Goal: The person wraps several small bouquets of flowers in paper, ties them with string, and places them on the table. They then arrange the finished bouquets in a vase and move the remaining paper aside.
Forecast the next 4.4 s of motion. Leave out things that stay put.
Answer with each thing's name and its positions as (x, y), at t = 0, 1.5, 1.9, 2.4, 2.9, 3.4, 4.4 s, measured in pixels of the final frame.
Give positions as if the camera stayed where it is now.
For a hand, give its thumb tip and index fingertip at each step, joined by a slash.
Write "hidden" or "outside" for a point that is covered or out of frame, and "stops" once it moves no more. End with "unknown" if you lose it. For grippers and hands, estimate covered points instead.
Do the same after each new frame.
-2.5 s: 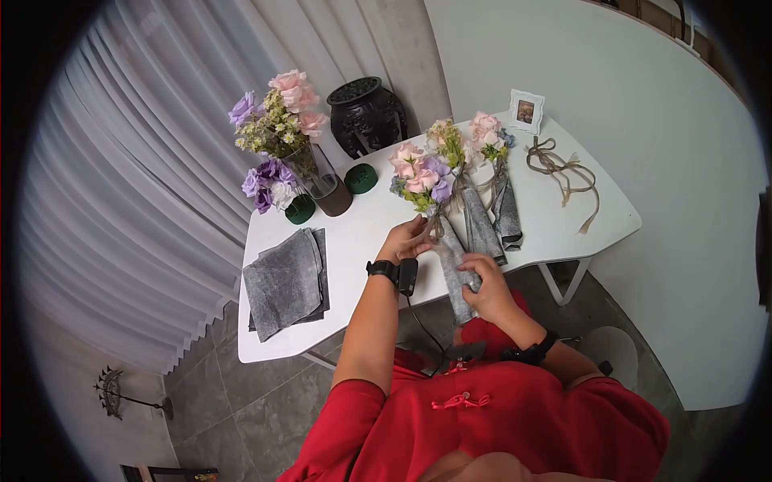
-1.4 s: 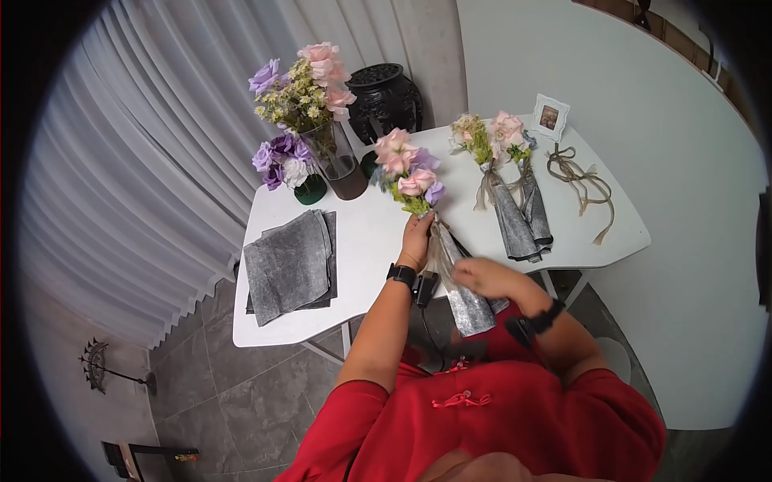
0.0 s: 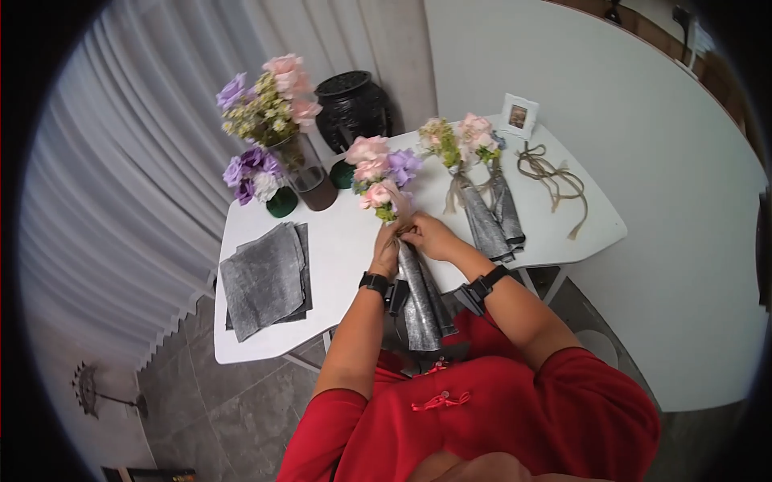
pink, purple and blue flower bunch: (382, 181) (360, 190) (364, 196) (369, 190) (380, 192) (376, 191) (355, 207)
gray wrapping paper sheet: (421, 298) (429, 279) (441, 268) (426, 278) (430, 273) (434, 271) (477, 233)
left hand: (395, 218)/(409, 220) (388, 216)/(399, 216) (384, 215)/(400, 213) (378, 213)/(390, 207) (387, 216)/(390, 213) (384, 214)/(390, 212) (387, 219)/(386, 226)
right hand: (404, 239)/(407, 233) (413, 250)/(416, 248) (423, 241)/(420, 245) (402, 253)/(404, 218) (419, 226)/(418, 221) (421, 236)/(423, 232) (499, 182)/(506, 173)

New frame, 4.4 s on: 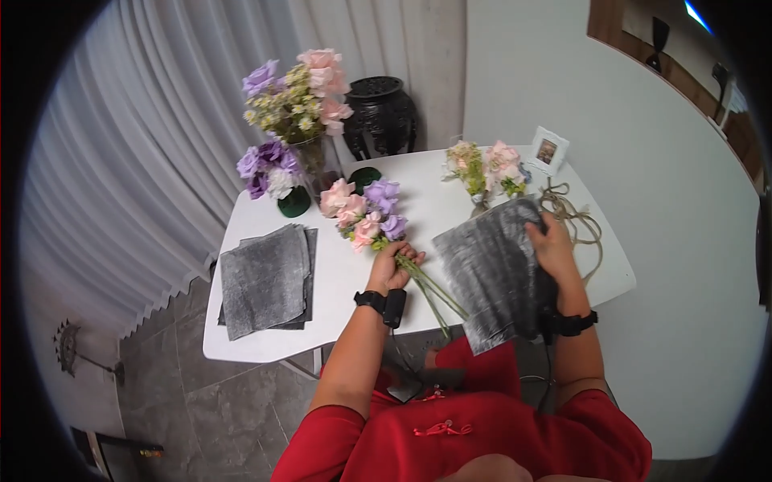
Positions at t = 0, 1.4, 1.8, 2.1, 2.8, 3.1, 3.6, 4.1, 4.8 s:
pink, purple and blue flower bunch: (372, 223) (380, 211) (376, 221) (383, 217) (428, 177) (446, 178) (472, 158) (449, 186) (450, 141)
gray wrapping paper sheet: (497, 274) (238, 289) stops
left hand: (403, 240)/(401, 248) (416, 243)/(417, 246) (406, 237)/(406, 246) (413, 235)/(408, 248) (427, 237)/(427, 220) (450, 244)/(439, 214) (442, 280)/(427, 242) (418, 307)/(415, 309) (406, 284)/(409, 279)
right hand: (526, 223)/(533, 214) (285, 234)/(285, 218) (442, 227)/(439, 226) (432, 242)/(427, 248) (427, 258)/(427, 219) (414, 252)/(429, 216) (429, 205)/(426, 207) (389, 270)/(385, 233) (403, 233)/(406, 226)

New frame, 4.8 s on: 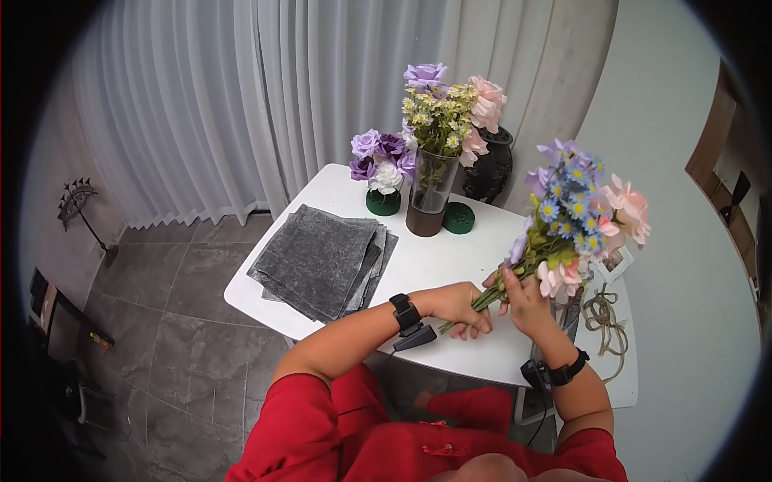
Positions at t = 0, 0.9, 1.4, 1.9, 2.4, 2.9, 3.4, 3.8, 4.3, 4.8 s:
pink, purple and blue flower bunch: (571, 225) (589, 79) (508, 54) (458, 95) (455, 105) (450, 110) (456, 111) (446, 115) stops
pink and white flower bunch: (549, 243) (549, 243) (549, 243) (549, 243) (549, 243) (549, 243) (549, 243) (549, 243) (549, 243) (513, 251)
gray wrapping paper sheet: (550, 328) (550, 328) (550, 328) (550, 328) (550, 328) (550, 328) (550, 328) (550, 328) (547, 340) (509, 346)
jute twine tie: (544, 288) (544, 288) (544, 288) (544, 288) (544, 288) (544, 288) (544, 288) (544, 288) (544, 288) (502, 295)
left hand: (483, 329)/(484, 326) (434, 140)/(416, 131) (423, 141)/(412, 137) (420, 144)/(409, 135) (420, 145)/(409, 135) (418, 146)/(407, 136) (412, 144)/(404, 138) (417, 146)/(407, 141) (480, 306)/(483, 296) (470, 297)/(471, 290)
right hand: (501, 284)/(501, 278) (526, 110)/(514, 126) (467, 106)/(472, 91) (435, 142)/(446, 133) (425, 156)/(438, 136) (438, 152)/(455, 137) (455, 149)/(472, 143) (474, 217)/(483, 209) (547, 326)/(561, 317) (509, 342)/(521, 322)

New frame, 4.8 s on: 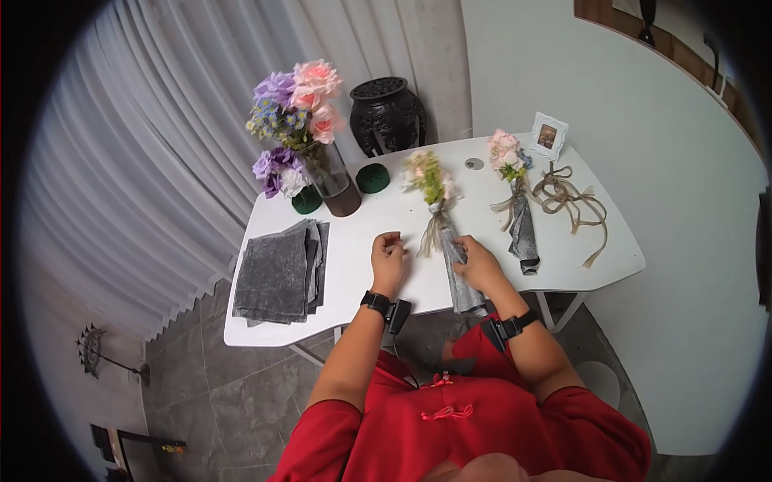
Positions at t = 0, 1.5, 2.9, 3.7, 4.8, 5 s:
pink and white flower bunch: (428, 180) (400, 203) (399, 203) (411, 207) stops
gray wrapping paper sheet: (458, 268) (435, 298) (431, 291) (430, 303) (422, 306) (420, 302)
jute twine tie: (434, 224) (416, 250) (406, 227) (413, 232) (423, 247) (430, 259)
left hand: (400, 241)/(399, 234) (403, 246)/(413, 231) (425, 246)/(406, 230) (432, 253)/(415, 238) stops
right hand: (456, 263)/(460, 239) (418, 257)/(430, 259) (428, 238)/(429, 234) (425, 243)/(429, 244) (439, 246)/(444, 243) (453, 264)/(457, 256)

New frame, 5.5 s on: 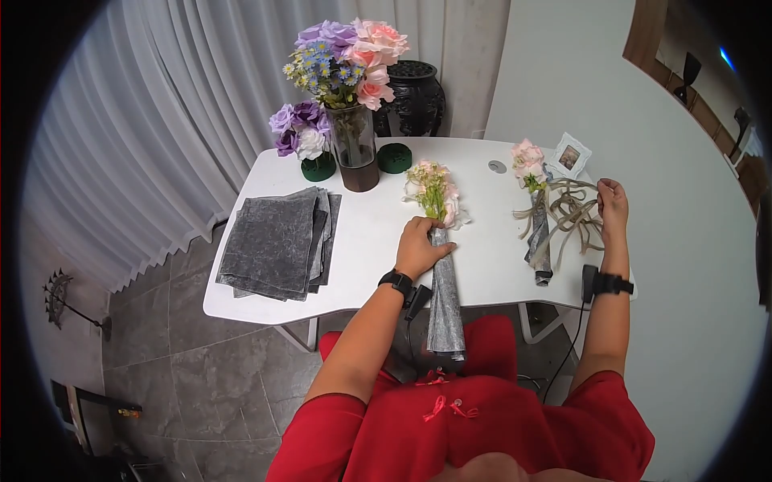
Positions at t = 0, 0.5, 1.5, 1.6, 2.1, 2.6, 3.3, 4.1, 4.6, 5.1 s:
gray wrapping paper sheet: (445, 298) (444, 299) (468, 290) (468, 289) (466, 292) (460, 292) (464, 285) (464, 295) (456, 292) (428, 287)
jute twine tie: (573, 189) (566, 206) hidden hidden hidden hidden hidden hidden hidden hidden
left hand: (451, 246)/(440, 227) (444, 237)/(437, 223) (448, 246)/(445, 220) (448, 241)/(446, 217) (447, 243)/(444, 226) (431, 238)/(437, 222) (432, 233)/(433, 220) (481, 235)/(462, 217) (452, 234)/(455, 205) (364, 256)/(373, 235)
right hand: (598, 185)/(598, 183) (477, 261)/(481, 246) (491, 264)/(495, 240) (485, 265)/(487, 245) (475, 289)/(477, 276) (471, 285)/(473, 270) (472, 261)/(481, 246) (480, 263)/(475, 250) (477, 264)/(472, 258) (477, 261)/(472, 257)

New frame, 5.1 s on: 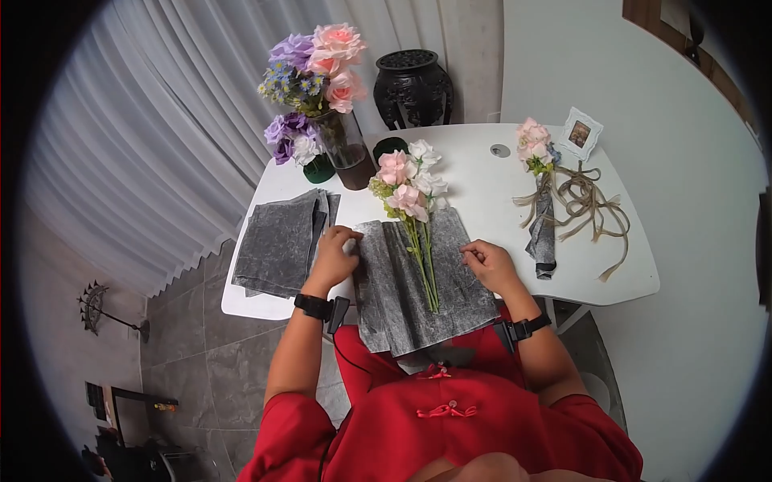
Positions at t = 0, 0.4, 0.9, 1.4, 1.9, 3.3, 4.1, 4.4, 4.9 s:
pink, purple and blue flower bunch: (314, 72) (314, 72) (314, 72) (314, 72) (314, 72) (303, 74) (294, 77) stops
pink and white flower bunch: (410, 193) (410, 193) (405, 194) (414, 185) (446, 180) (450, 175) outside outside (357, 45)
left hand: (351, 254)/(359, 234) (400, 253)/(402, 241) (402, 261)/(407, 241) (402, 261)/(410, 245) (402, 261)/(412, 244) (322, 95)/(310, 98) (310, 104)/(295, 109) stops
right hand: (468, 255)/(464, 250) (467, 254)/(464, 251) (425, 223)/(439, 233) (421, 215)/(438, 206) (442, 207)/(451, 210) (443, 207)/(450, 213) (334, 22)/(349, 23) (331, 46)/(351, 38) (337, 107)/(349, 97)

